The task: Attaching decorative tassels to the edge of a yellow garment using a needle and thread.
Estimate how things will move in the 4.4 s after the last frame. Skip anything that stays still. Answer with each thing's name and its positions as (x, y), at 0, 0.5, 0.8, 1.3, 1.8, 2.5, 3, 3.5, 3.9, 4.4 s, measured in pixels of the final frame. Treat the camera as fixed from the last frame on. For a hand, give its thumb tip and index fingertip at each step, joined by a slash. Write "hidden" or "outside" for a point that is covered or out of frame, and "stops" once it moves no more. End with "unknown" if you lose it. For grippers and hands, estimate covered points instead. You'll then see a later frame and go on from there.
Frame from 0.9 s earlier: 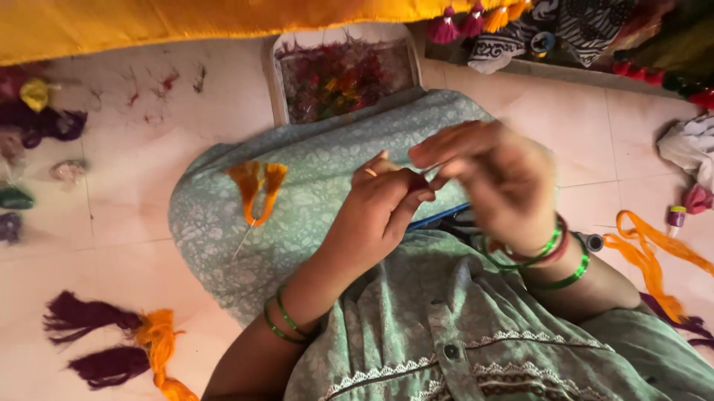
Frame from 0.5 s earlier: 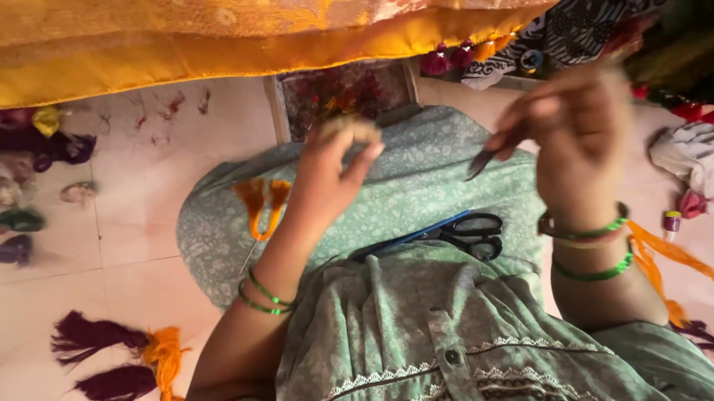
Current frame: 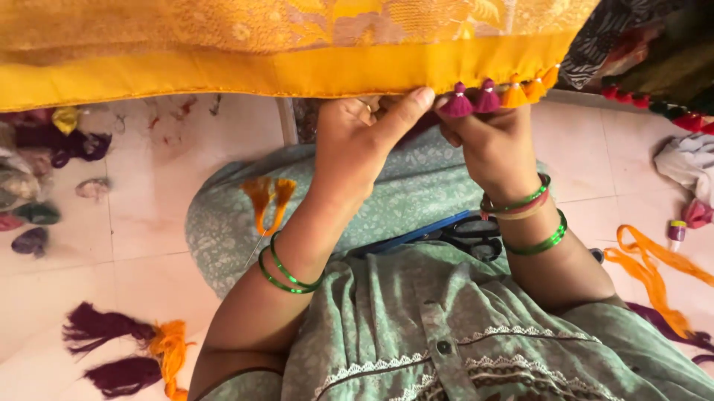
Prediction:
purple thread bundle on a needle: (417, 129) (427, 128) (414, 146) (407, 137) (398, 124) (422, 94) (454, 53) (416, 117) (411, 114) (414, 112)
yellow garment with tassels: (290, 47) (295, 59) (287, 63) (277, 63) (270, 60) (260, 62) (265, 70) (265, 66) (268, 66) (268, 55)
left hand: (424, 97)/(425, 77) (425, 108)/(428, 99) (417, 102)/(422, 98) (420, 91)/(428, 78) (404, 73)/(425, 86) (415, 69)/(440, 80) (413, 75)/(433, 83) (417, 107)/(434, 111) (405, 122)/(413, 119) (418, 86)/(422, 84)
right hand: (443, 105)/(447, 97) (448, 109)/(445, 114) (433, 102)/(433, 98) (464, 93)/(481, 94) (412, 85)/(433, 79) (499, 15)/(496, 15) unknown

